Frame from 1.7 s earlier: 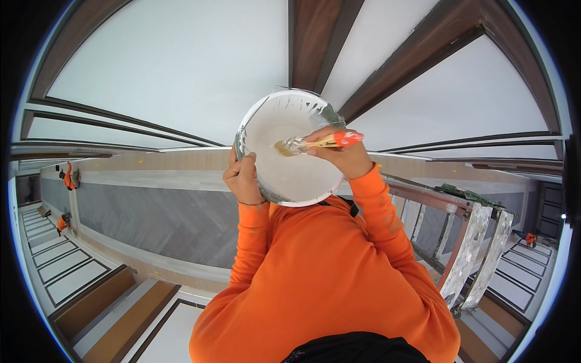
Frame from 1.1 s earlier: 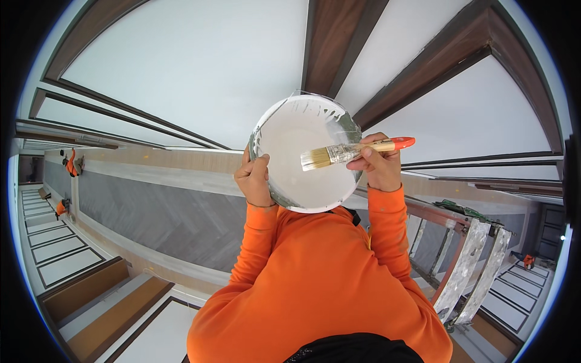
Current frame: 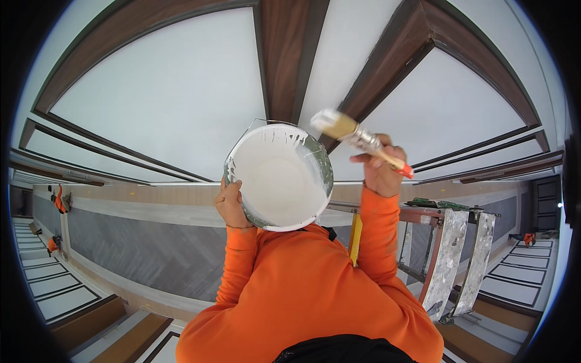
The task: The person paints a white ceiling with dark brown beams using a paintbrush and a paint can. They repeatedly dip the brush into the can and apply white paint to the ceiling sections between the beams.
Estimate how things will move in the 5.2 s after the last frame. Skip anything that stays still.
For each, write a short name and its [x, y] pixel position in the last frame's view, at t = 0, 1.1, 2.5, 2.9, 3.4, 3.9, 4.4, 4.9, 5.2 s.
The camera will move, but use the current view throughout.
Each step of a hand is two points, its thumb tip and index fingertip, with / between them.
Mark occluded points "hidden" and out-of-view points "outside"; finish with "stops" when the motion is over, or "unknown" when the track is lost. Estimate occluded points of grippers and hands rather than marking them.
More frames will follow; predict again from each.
bucket of white paint: [279, 177] [267, 182] stops
paintbrush with orange-tipped wooden handle: [365, 142] [354, 124] [352, 115] [441, 6] [367, 70] [328, 127] [334, 128] [378, 68] [449, 7]
left hand: [236, 183]/[237, 199] [228, 189]/[229, 204] [227, 193]/[228, 206] [229, 192]/[232, 205] [229, 190]/[231, 205] [228, 190]/[229, 205] [226, 193]/[229, 206] [227, 194]/[230, 206] [228, 193]/[229, 200]
right hand: [374, 161]/[383, 147] [354, 131]/[351, 128] [353, 121]/[349, 115] [428, 6]/outside [365, 79]/[358, 76] [328, 138]/[324, 139] [336, 135]/[330, 128] [369, 67]/[369, 62] [426, 1]/outside

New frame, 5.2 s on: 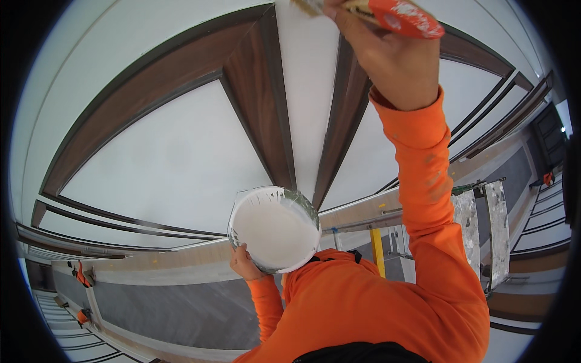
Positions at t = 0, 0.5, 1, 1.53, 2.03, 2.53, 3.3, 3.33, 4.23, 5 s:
paintbrush with orange-tipped wooden handle: [363, 9] [330, 98] [344, 137] [333, 110] [318, 174] [351, 129] [327, 135] [327, 135] [323, 148] [320, 160]
left hand: [241, 245]/[244, 251] [238, 245]/[243, 256] [238, 238]/[242, 249] [238, 236]/[243, 249] [229, 238]/[234, 253] stops
right hand: [342, 15]/[337, 11] [336, 107]/[329, 108] [344, 143]/[339, 137] [333, 119]/[328, 118] [319, 184]/[315, 183] [341, 133]/[346, 128] [323, 142]/[324, 135] [323, 143]/[324, 136] [323, 155]/[321, 150] [319, 167]/[319, 163]

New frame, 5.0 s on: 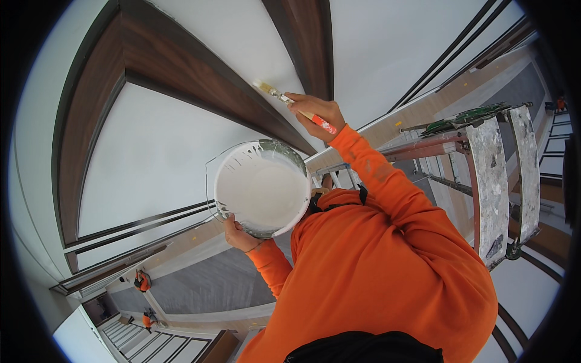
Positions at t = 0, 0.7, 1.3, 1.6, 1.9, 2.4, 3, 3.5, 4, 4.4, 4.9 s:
bucket of white paint: [262, 189] [263, 190] [263, 195] [263, 197] [263, 199] [263, 196] [265, 196] [265, 198] [268, 197] [269, 194] [265, 201]
paintbrush with orange-tipped wooden handle: [294, 104] [298, 114] [299, 119] [301, 123] [306, 122] [298, 100] [294, 111] [298, 120] [311, 115] [309, 82] [295, 99]
left hand: [227, 216]/[234, 229] [229, 218]/[235, 232] [229, 223]/[238, 237] [230, 225]/[237, 239] [230, 228]/[239, 241] [232, 224]/[241, 237] [233, 223]/[240, 236] [233, 225]/[240, 239] [236, 223]/[245, 236] [237, 221]/[245, 233] [232, 225]/[239, 239]
right hand: [296, 112]/[293, 109] [300, 121]/[295, 116] [302, 126]/[298, 120] [304, 129]/[300, 124] [308, 128]/[304, 124] [294, 106]/[292, 100] [293, 117]/[292, 112] [297, 127]/[295, 121] [310, 120]/[306, 115] [307, 85]/[297, 82] [295, 109]/[289, 105]

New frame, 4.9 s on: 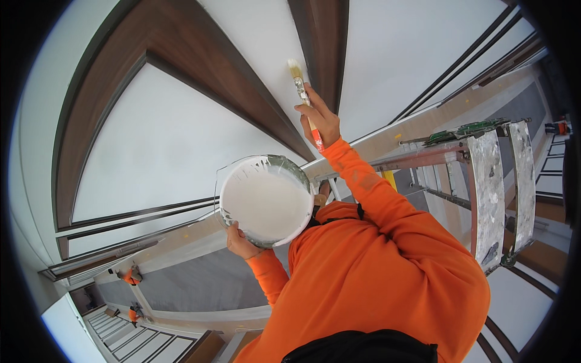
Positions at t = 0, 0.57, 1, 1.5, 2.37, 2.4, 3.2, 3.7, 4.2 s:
paintbrush with orange-tipped wooden handle: [306, 103] [309, 114] [311, 118] [313, 123] [313, 113] [312, 111] [311, 112] [314, 117] [317, 122]
right hand: [305, 112]/[300, 108] [308, 121]/[305, 117] [307, 124]/[305, 119] [310, 129]/[308, 124] [311, 122]/[306, 120] [310, 119]/[305, 118] [310, 118]/[303, 115] [312, 123]/[306, 119] [316, 128]/[310, 124]

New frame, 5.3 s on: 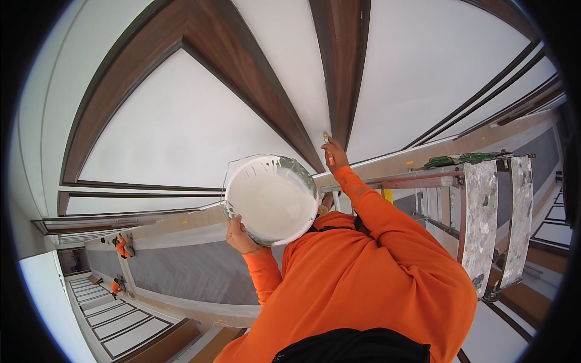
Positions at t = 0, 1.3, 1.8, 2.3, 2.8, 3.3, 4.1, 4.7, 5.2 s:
bucket of white paint: [271, 200] [295, 185] [296, 187] [290, 187] [290, 187] [285, 184] [297, 179] [304, 178] [294, 180]
paintbrush with orange-tipped wooden handle: [329, 149] [307, 173] [308, 181] [309, 174] [312, 167] [335, 144] [346, 130] [342, 143] [339, 153]
left hand: [234, 216]/[240, 230] [267, 197]/[271, 211] [267, 201]/[273, 206] [262, 200]/[266, 203] [263, 201]/[268, 202] [255, 202]/[261, 205] [269, 196]/[275, 208] [272, 192]/[279, 202] [263, 195]/[269, 208]
right hand: [327, 150]/[323, 146] [301, 178]/[304, 175] [301, 185]/[304, 183] [301, 176]/[304, 175] [307, 171]/[309, 166] [338, 142]/[336, 137] [357, 115]/[354, 124] [353, 137]/[350, 136] [348, 166]/[358, 156]

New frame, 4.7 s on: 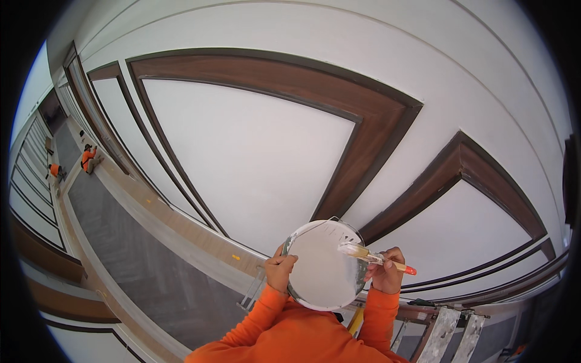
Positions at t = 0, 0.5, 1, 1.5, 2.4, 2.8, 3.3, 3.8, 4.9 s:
bucket of white paint: [325, 265] [318, 262] [321, 267] [328, 266] [313, 261] [310, 262] [303, 264] [299, 264] [296, 261]
paintbrush with orange-tipped wooden handle: [378, 260] [377, 265] [381, 271] [448, 237] [400, 67] [423, 75] [446, 111] [462, 114] [488, 126]
left hand: [293, 258]/[292, 268] [285, 255]/[282, 268] [286, 257]/[282, 268] [289, 256]/[286, 265] [277, 255]/[277, 264] [273, 258]/[275, 266] [265, 265]/[268, 271] [259, 268]/[261, 277] [261, 262]/[263, 275]
right hand: [388, 260]/[385, 258] [376, 276]/[388, 273] [383, 283]/[393, 281] [442, 262]/[452, 264] [381, 62]/[392, 54] [401, 65]/[408, 59] [425, 98]/[433, 92] [447, 103]/[454, 98] [475, 107]/[490, 109]

